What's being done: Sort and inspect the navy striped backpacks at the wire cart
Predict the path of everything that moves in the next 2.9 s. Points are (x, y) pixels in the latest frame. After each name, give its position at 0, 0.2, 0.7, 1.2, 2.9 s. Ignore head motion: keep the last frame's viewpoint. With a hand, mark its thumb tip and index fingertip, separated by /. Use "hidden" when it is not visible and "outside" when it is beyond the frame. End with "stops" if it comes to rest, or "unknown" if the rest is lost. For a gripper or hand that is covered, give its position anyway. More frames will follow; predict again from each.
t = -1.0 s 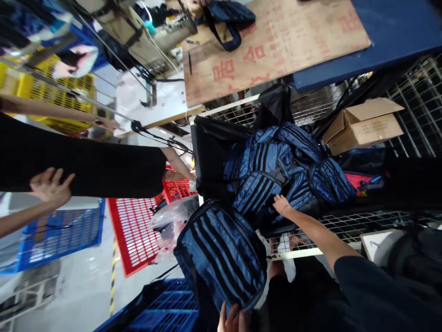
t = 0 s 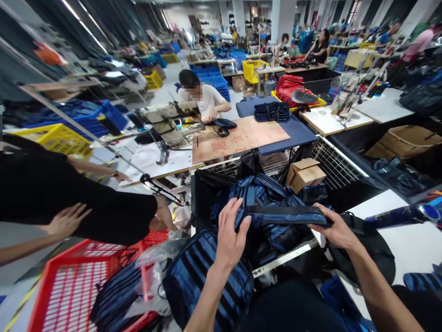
navy striped backpack: (280, 226) (290, 240) (266, 241) (260, 235) (302, 205)
left hand: (248, 217)/(245, 204) (265, 252)/(265, 253) (254, 216)/(251, 214) (260, 228)/(257, 223) unknown
right hand: (308, 224)/(311, 220) (315, 214)/(319, 208) (286, 260)/(281, 222) (283, 243)/(281, 234) (303, 224)/(305, 212)

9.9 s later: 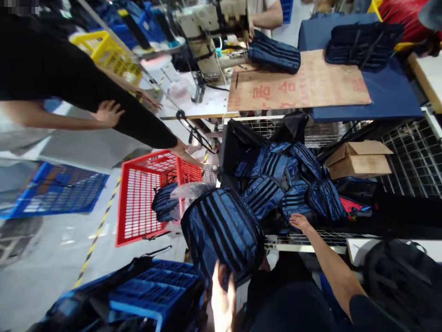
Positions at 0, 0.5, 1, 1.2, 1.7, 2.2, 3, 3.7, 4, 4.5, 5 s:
navy striped backpack: (298, 201) (293, 193) (306, 203) (343, 235) outside (336, 312) (422, 293) outside (354, 268) (364, 318) outside
right hand: (289, 213)/(290, 215) (276, 190)/(276, 192) (321, 206)/(325, 201) (374, 272)/(383, 259) outside outside outside unknown

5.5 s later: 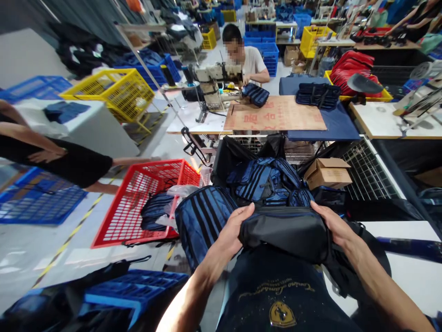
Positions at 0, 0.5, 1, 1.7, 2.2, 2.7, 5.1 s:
navy striped backpack: (285, 232) (290, 220) (285, 220) (269, 214) (296, 205) (271, 196) (206, 231)
left hand: (255, 205)/(257, 213) (270, 210)/(270, 212) (263, 204)/(263, 208) (241, 188)/(238, 193) (255, 205)/(256, 194) (262, 183)/(264, 183) (173, 241)/(172, 243)
right hand: (310, 202)/(308, 218) (319, 198)/(312, 206) (318, 197)/(313, 197) (304, 196)/(300, 200) (331, 176)/(328, 174) (314, 169)/(312, 170) (222, 210)/(226, 208)

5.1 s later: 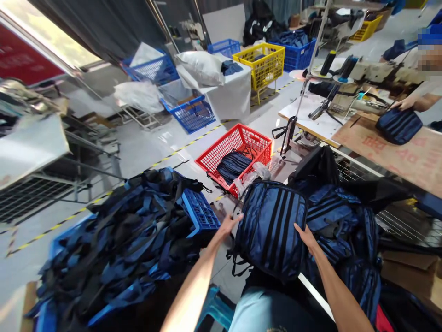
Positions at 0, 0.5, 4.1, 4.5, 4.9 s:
navy striped backpack: (271, 228) (265, 213) (307, 203) stops
navy striped backpack: hidden hidden (339, 229) (373, 296) (369, 271)
left hand: (250, 216)/(244, 213) (252, 221)/(251, 215) (367, 257)/(355, 228) (360, 312)/(349, 287) (336, 225)/(339, 232)
right hand: (294, 221)/(295, 219) (284, 212)/(294, 210) (355, 258)/(341, 248) (396, 302)/(389, 296) (415, 306)/(422, 310)

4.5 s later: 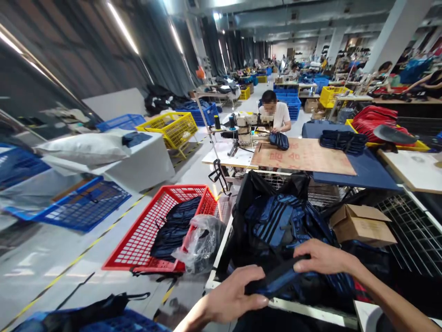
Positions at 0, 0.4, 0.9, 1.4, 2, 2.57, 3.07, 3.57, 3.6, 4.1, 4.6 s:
navy striped backpack: (280, 277) (271, 259) (292, 252) (301, 255) (304, 263) (293, 256) (296, 256) (323, 241) (318, 239) (272, 243) (293, 311)
left hand: (265, 299)/(263, 285) (237, 242)/(244, 246) (247, 215)/(260, 207) (260, 236)/(284, 231) (282, 244)/(291, 231) (278, 237)/(292, 225) (300, 296)/(316, 303) (287, 281)/(290, 264) (285, 271)/(287, 256) (289, 241)/(280, 224) (267, 303)/(263, 304)
right hand: (294, 268)/(295, 266) (303, 260)/(305, 260) (332, 240)/(342, 245) (336, 230)/(339, 235) (328, 243)/(331, 255) (306, 250)/(303, 260) (347, 237)/(317, 238) (326, 232)/(327, 210) (322, 236)/(323, 213) (288, 262)/(287, 240) (325, 322)/(326, 305)

